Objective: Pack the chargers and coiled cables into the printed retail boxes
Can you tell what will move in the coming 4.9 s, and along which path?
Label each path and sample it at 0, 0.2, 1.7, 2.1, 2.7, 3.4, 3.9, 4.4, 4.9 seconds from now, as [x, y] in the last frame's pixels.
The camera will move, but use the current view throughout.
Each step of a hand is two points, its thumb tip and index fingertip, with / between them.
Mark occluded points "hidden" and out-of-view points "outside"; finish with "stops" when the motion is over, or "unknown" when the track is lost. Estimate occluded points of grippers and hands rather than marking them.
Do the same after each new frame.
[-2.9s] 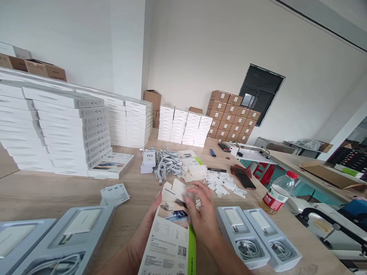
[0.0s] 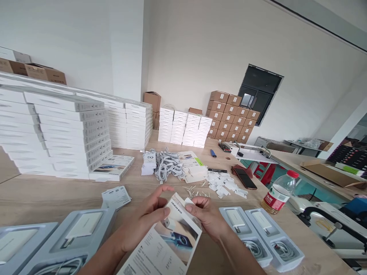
printed white and green retail box: [165, 243] [164, 243] [168, 250] [166, 224] [124, 175] [138, 176] [154, 179] [150, 164] [142, 166]
tray with charger and coiled cable: [73, 244] [73, 244] [73, 244] [73, 244] [73, 244] [73, 244] [73, 244] [73, 244] [150, 256]
small white instruction leaflet: hidden hidden hidden hidden hidden [191, 180] [178, 182] hidden hidden
left hand: [171, 205]/[174, 190] [170, 207]/[176, 193] [174, 210]/[178, 207] [151, 186]/[155, 182] [102, 177]/[113, 171] [115, 177]/[109, 181] [135, 180]/[136, 178] [125, 180]/[131, 176] [128, 181]/[130, 178]

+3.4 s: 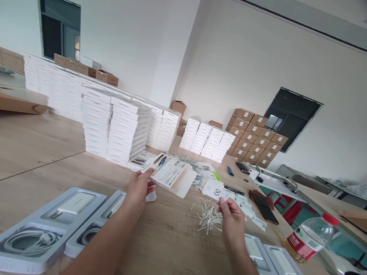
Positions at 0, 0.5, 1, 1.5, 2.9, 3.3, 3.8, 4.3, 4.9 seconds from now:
printed white and green retail box: [169, 173] [182, 180] [184, 165] [176, 166] [197, 193] [199, 194] [208, 198] [199, 223] [183, 236]
tray with charger and coiled cable: [99, 223] [99, 223] [99, 223] [161, 251] [224, 198] [220, 194] hidden hidden hidden
small white instruction leaflet: [214, 190] [202, 188] hidden hidden hidden hidden hidden hidden hidden
left hand: [153, 169]/[149, 171] [167, 175]/[168, 175] [164, 174]/[168, 171] [164, 175]/[165, 173] [189, 198]/[187, 194] [195, 203]/[192, 196] [191, 191]/[199, 193] [196, 195]/[191, 183] [193, 201]/[196, 195]
right hand: [221, 199]/[219, 202] [217, 206]/[215, 190] [119, 263]/[107, 243] [164, 257]/[169, 218] [231, 205]/[240, 194] [225, 200]/[229, 191] [228, 197]/[231, 188] [217, 201]/[215, 192] [208, 207]/[205, 203]

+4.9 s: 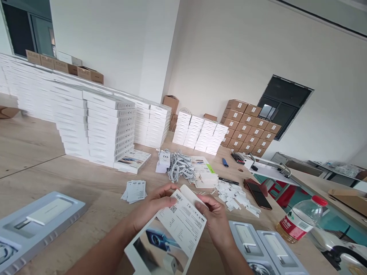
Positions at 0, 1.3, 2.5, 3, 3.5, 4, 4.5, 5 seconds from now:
printed white and green retail box: [169, 235] [168, 240] [158, 171] [145, 163] [135, 158] [134, 154] stops
printed white and green retail box: hidden hidden [200, 170] [200, 170] [200, 170] [200, 170] [210, 181] [167, 231]
left hand: [179, 198]/[183, 191] [181, 205]/[184, 199] [166, 190]/[165, 197] unknown
right hand: [196, 202]/[194, 197] [194, 208]/[190, 211] [166, 175]/[172, 164] unknown

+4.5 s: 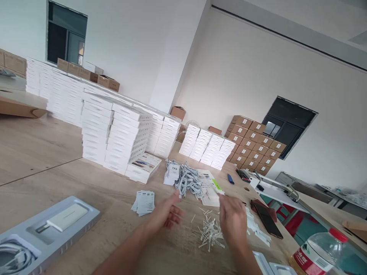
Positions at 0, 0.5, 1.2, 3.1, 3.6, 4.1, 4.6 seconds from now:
printed white and green retail box: [221, 197] [177, 249] [172, 269] outside outside outside outside
small white hang tab: hidden hidden hidden [194, 233] [198, 239] [197, 243] [198, 240]
left hand: [180, 193]/[182, 202] [186, 230]/[193, 216] [190, 239]/[196, 233] [193, 226]/[189, 230] [195, 235]/[192, 244] [194, 241]/[184, 244] [193, 238]/[182, 239]
right hand: [221, 201]/[215, 194] [209, 219]/[206, 203] [205, 228]/[198, 236] [206, 232]/[195, 231] [203, 232]/[195, 229] [199, 235]/[193, 244] [204, 232]/[200, 235]

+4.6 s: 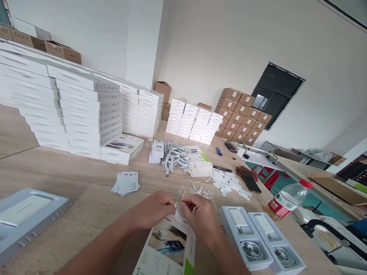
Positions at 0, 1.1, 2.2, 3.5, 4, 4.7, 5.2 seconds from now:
printed white and green retail box: [167, 247] [164, 246] [167, 235] [177, 233] [171, 221] [172, 216] [177, 208]
left hand: [174, 210]/[162, 213] [175, 204]/[167, 214] [171, 197]/[173, 195] [182, 193]/[172, 199] [171, 176]/[195, 193] [178, 184]/[186, 198] [176, 177]/[164, 166]
right hand: [186, 203]/[182, 206] [186, 202]/[181, 203] [189, 201]/[182, 208] [193, 196]/[197, 197] [201, 186]/[200, 188] [199, 191]/[192, 189] [193, 193]/[183, 194]

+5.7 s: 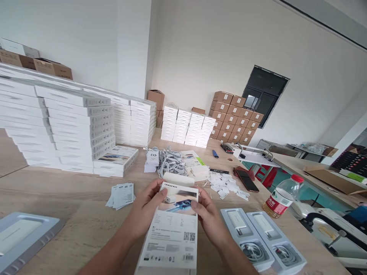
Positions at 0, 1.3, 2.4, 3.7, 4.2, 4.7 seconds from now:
printed white and green retail box: [173, 227] [172, 237] [165, 231] hidden hidden [123, 183]
small white instruction leaflet: hidden hidden hidden [128, 198] [144, 187] [165, 172]
left hand: [167, 186]/[169, 182] [179, 204]/[185, 200] [171, 191]/[173, 188] unknown
right hand: [193, 200]/[190, 189] [195, 198]/[194, 199] [196, 198]/[184, 197] unknown

